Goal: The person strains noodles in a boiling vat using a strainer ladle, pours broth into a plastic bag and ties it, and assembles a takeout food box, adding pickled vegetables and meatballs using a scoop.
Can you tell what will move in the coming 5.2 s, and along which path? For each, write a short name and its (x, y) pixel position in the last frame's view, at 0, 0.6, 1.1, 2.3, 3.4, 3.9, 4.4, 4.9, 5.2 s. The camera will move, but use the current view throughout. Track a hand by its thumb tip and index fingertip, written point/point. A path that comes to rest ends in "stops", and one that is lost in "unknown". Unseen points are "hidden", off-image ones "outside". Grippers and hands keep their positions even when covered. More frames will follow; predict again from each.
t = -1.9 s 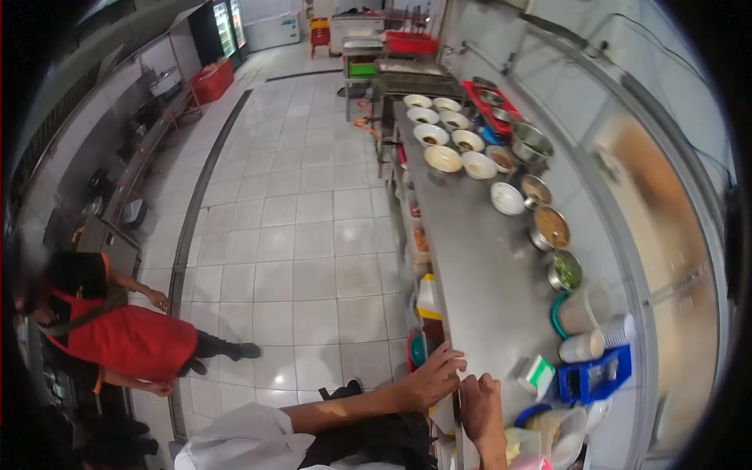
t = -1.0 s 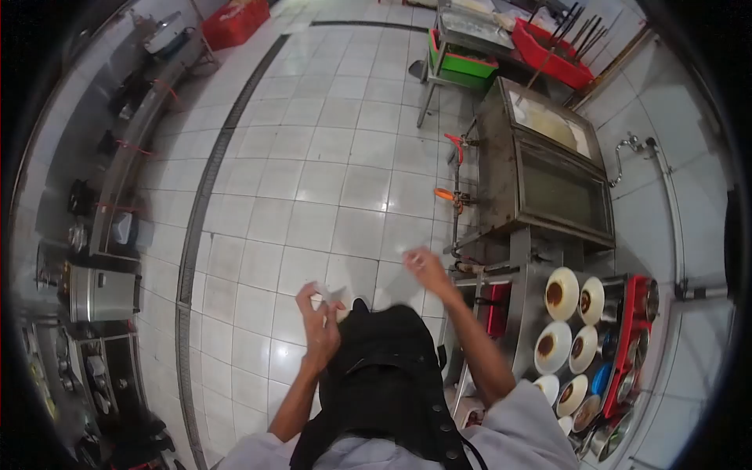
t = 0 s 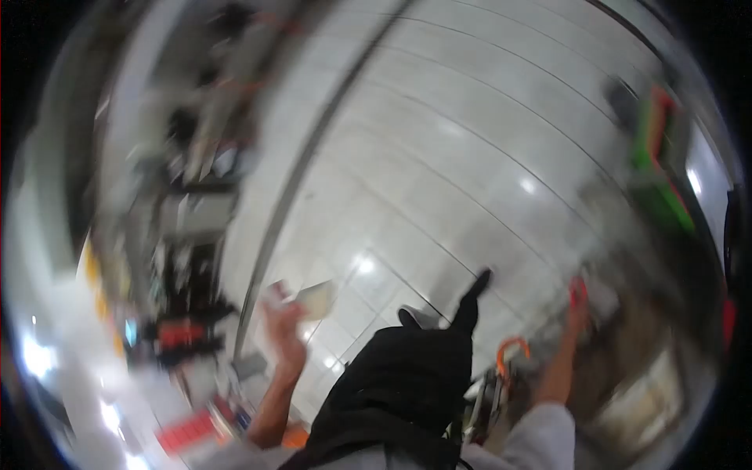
small clear plastic bag of broth: (314, 300) (301, 299) (300, 299) (304, 351) (263, 450) outside outside outside outside
left hand: (290, 310)/(298, 307) (299, 311)/(302, 316) (298, 310)/(303, 315) (306, 356)/(301, 354) (264, 450)/(263, 450) outside outside outside outside
right hand: (581, 298)/(582, 284) (565, 273)/(570, 265) (563, 268)/(568, 262) (304, 371)/(284, 362) (260, 447)/(260, 450) outside outside outside outside

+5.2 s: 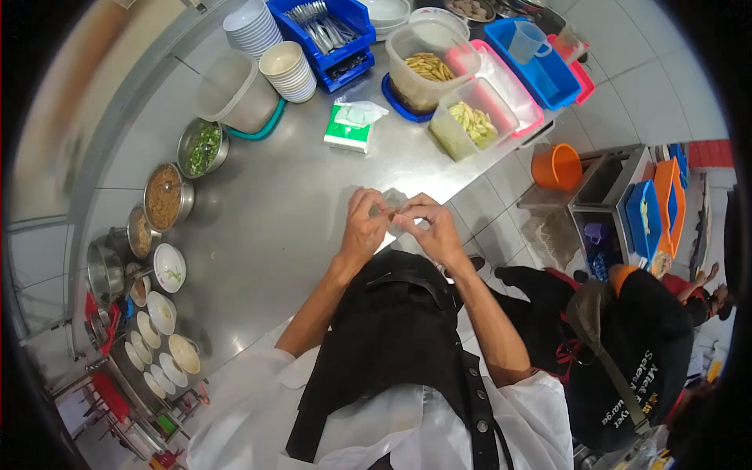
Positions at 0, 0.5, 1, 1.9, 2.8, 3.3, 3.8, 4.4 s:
small clear plastic bag of broth: (394, 219) (395, 185) (388, 181) (382, 185) (384, 192) (384, 189) (377, 170) (380, 174)
left hand: (391, 216)/(392, 211) (397, 192)/(398, 186) (397, 194)/(395, 196) (380, 182)/(376, 183) (375, 185)/(374, 182) (376, 175)/(374, 173) (380, 179)/(380, 173) (375, 179)/(374, 179)
right hand: (401, 220)/(402, 219) (424, 197)/(420, 190) (412, 199)/(410, 195) (381, 177)/(381, 170) (387, 187)/(384, 185) (386, 179)/(381, 175) (387, 178)/(388, 176) (388, 186)/(386, 180)

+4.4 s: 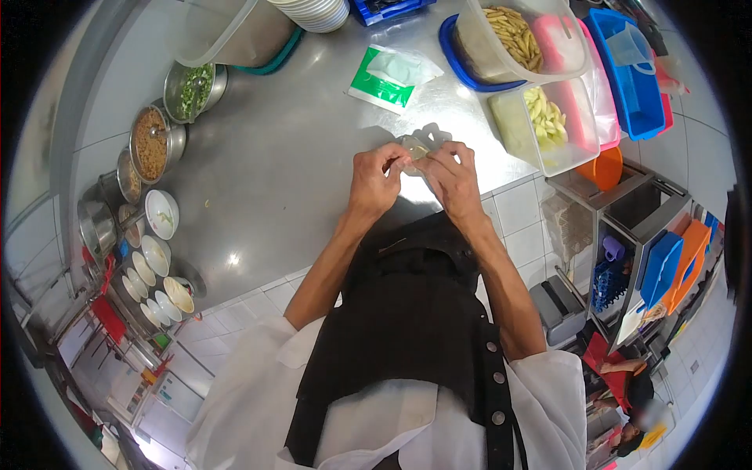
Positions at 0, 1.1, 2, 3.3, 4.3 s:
left hand: (407, 159)/(406, 158) (414, 173)/(413, 174) (417, 178)/(404, 192) (400, 183)/(388, 198) (394, 183)/(378, 196)
right hand: (422, 171)/(422, 165) (415, 180)/(412, 178) (417, 185)/(414, 179) (401, 190)/(403, 189) (390, 195)/(388, 185)

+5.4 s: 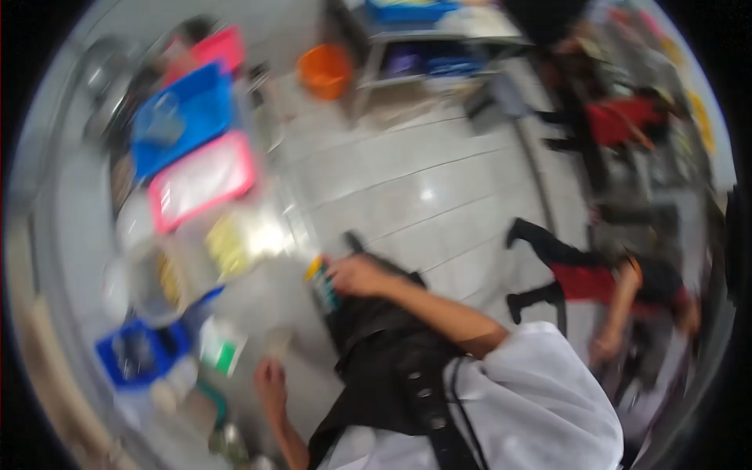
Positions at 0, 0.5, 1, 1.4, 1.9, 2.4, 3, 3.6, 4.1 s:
small clear plastic bag of broth: (277, 343) (300, 359) (316, 385) (340, 402) (328, 424) (325, 451) (294, 450) (286, 428) (285, 433)
white and yellow takeout box: hidden (293, 262) (303, 251) (343, 235) (357, 269) (267, 387) stops
clear plastic liner sheet: hidden hidden hidden hidden hidden hidden (185, 197) (178, 193) (140, 204)
left hand: (273, 359)/(278, 369) (290, 374)/(300, 377) (316, 408)/(321, 404) (334, 423)/(338, 419) (328, 444)/(335, 438) outside/(331, 469) outside/(302, 468) (284, 448)/(289, 447) (125, 208)/(104, 213)
right hand: (335, 284)/(328, 281) (313, 258)/(315, 249) (322, 248)/(321, 243) (374, 210)/(371, 210) (352, 221)/(351, 221) (228, 398)/(220, 392) (184, 176)/(178, 175) (148, 187)/(144, 191) (132, 187)/(128, 195)

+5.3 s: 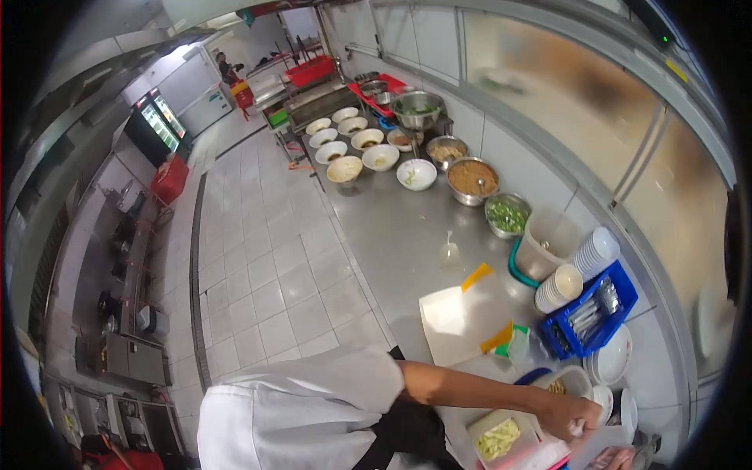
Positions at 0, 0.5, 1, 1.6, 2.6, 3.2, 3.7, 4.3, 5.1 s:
small clear plastic bag of broth: (450, 251) (450, 251) (450, 251) (450, 251) (449, 259) (443, 266) (452, 298) stops
clear plastic liner sheet: (593, 444) (479, 344) (440, 321) (447, 322) (449, 324) (449, 326) (448, 330) stops
left hand: (571, 448)/(571, 441) (459, 312)/(456, 318) (439, 284)/(444, 280) (446, 293)/(447, 286) (446, 241)/(448, 240) (448, 253)/(452, 254) (453, 284)/(457, 282) (423, 306)/(420, 305) (395, 294)/(390, 296)
right hand: (627, 446)/(606, 457) (518, 363)/(516, 373) (457, 354)/(464, 346) (460, 348)/(473, 342) (438, 329)/(449, 322) (432, 331)/(444, 323) (431, 333)/(444, 327) outside unknown

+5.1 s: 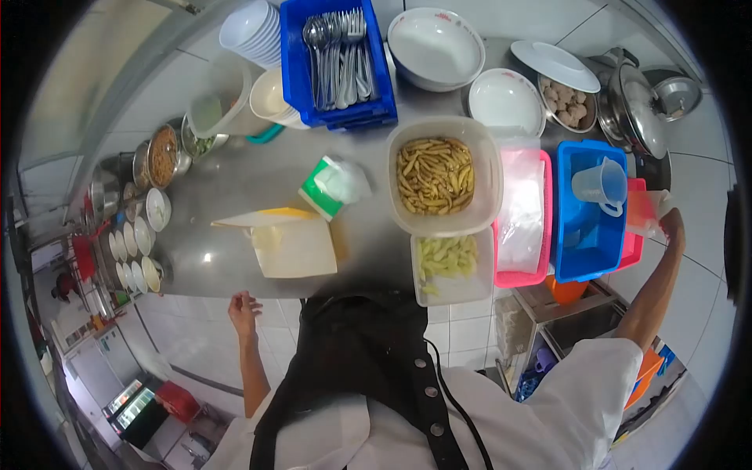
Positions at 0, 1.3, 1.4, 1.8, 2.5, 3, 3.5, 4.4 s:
pink plastic scoop: hidden (447, 270) (448, 270) (452, 273) (436, 281) (283, 269) (434, 183) (427, 199)
left hand: (245, 292)/(248, 294) (387, 286)/(390, 265) (375, 280)/(378, 260) (356, 270)/(360, 257) (303, 271)/(311, 264) (213, 280)/(217, 277) (263, 260)/(267, 257) (267, 265)/(271, 265)
right hand: (665, 210)/(670, 213) (473, 288)/(476, 280) (476, 290)/(478, 283) (482, 295)/(480, 287) (467, 311)/(465, 301) (324, 299)/(314, 288) (461, 196)/(470, 190) (464, 212)/(469, 203)

